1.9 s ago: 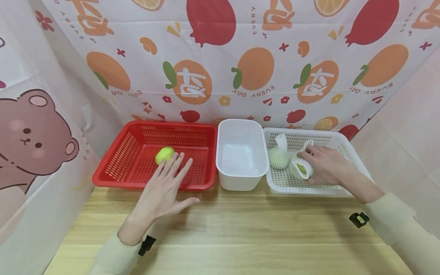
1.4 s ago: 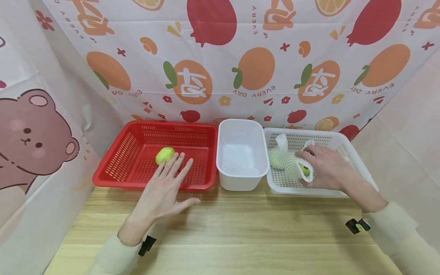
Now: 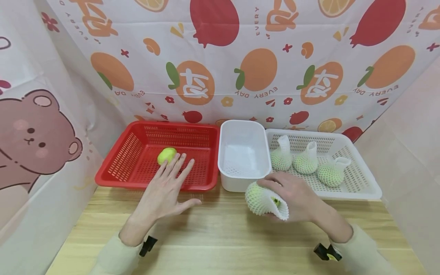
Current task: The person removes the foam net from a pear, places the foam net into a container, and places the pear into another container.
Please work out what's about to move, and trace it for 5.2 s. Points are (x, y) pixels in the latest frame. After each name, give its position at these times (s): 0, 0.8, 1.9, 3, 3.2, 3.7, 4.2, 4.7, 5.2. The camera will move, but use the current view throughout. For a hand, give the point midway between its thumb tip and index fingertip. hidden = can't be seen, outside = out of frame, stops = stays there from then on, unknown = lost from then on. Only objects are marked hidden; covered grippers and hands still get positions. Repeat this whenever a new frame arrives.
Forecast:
green pear: (261, 199) (248, 223) (245, 220) (238, 206) (238, 205) (238, 204) (236, 202) stops
white foam net: (266, 201) (250, 224) (250, 220) (247, 207) (247, 206) (248, 205) (246, 203) stops
left hand: (186, 181) (185, 181) (188, 186) (212, 202) (218, 204) (223, 202) (219, 203) (216, 202) (216, 201)
right hand: (251, 201) (236, 224) (234, 221) (226, 206) (227, 204) (227, 202) (228, 203) (236, 204) (232, 201)

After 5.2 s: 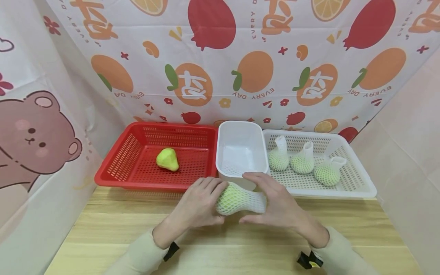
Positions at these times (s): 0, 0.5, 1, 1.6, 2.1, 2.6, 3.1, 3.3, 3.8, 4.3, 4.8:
green pear: (232, 199) (237, 203) (238, 204) (241, 203) (242, 203) (240, 206) (236, 208) (235, 207) (230, 203) (222, 197) (209, 193)
white foam net: (241, 200) (240, 203) (240, 204) (244, 203) (245, 203) (243, 206) (239, 208) (239, 208) (243, 203) (250, 200) (255, 197)
left hand: (214, 200) (219, 203) (221, 202) (212, 197) (212, 200) (215, 204) (216, 207) (215, 208) (213, 202) (203, 198) (190, 195)
right hand: (230, 199) (224, 200) (221, 203) (226, 203) (227, 204) (225, 207) (222, 208) (223, 208) (229, 206) (236, 205) (243, 198)

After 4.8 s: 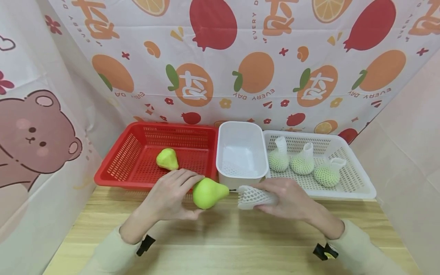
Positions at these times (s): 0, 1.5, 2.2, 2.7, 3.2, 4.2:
green pear: (209, 193) (199, 195) (197, 191) (194, 184) (190, 177) (185, 168)
white foam net: (256, 198) (234, 151) (246, 161) stops
left hand: (190, 195) (180, 197) (178, 193) (174, 186) (172, 180) (168, 170)
right hand: (243, 198) (222, 151) (230, 153) (239, 161) (246, 170) (253, 186)

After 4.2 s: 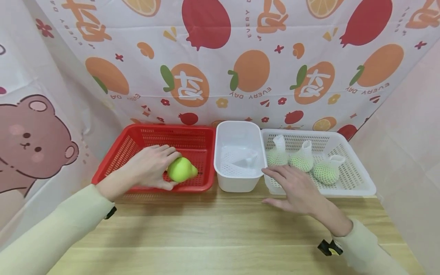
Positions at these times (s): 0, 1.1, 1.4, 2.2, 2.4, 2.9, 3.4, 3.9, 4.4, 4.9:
left hand: (165, 172) (165, 170) (165, 172) (162, 173) (164, 171) (167, 166) (171, 170) (177, 180) stops
right hand: (251, 186) (254, 189) (253, 189) (256, 189) (257, 187) (267, 182) (273, 172) (273, 162) (273, 154) (272, 149)

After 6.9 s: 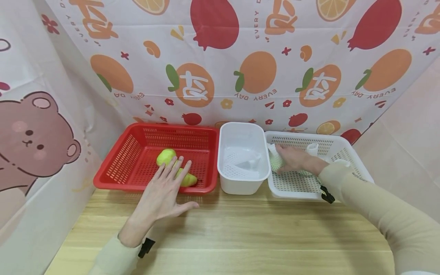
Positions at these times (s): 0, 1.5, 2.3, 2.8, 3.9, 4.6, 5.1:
pear wrapped in white foam net: (275, 160) (276, 161) (284, 154) (285, 156) (280, 179) (260, 202) (250, 215)
right hand: (264, 160) (265, 163) (274, 156) (276, 157) (267, 177) (248, 203) (237, 216)

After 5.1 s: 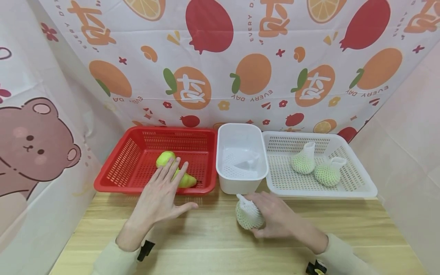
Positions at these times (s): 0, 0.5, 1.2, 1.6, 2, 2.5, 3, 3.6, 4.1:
pear wrapped in white foam net: (249, 214) (245, 220) (245, 222) (245, 221) (245, 216) (245, 208) (244, 205) stops
right hand: (236, 215) (233, 221) (233, 223) (233, 223) (233, 217) (234, 210) (234, 207) (232, 205) (231, 204)

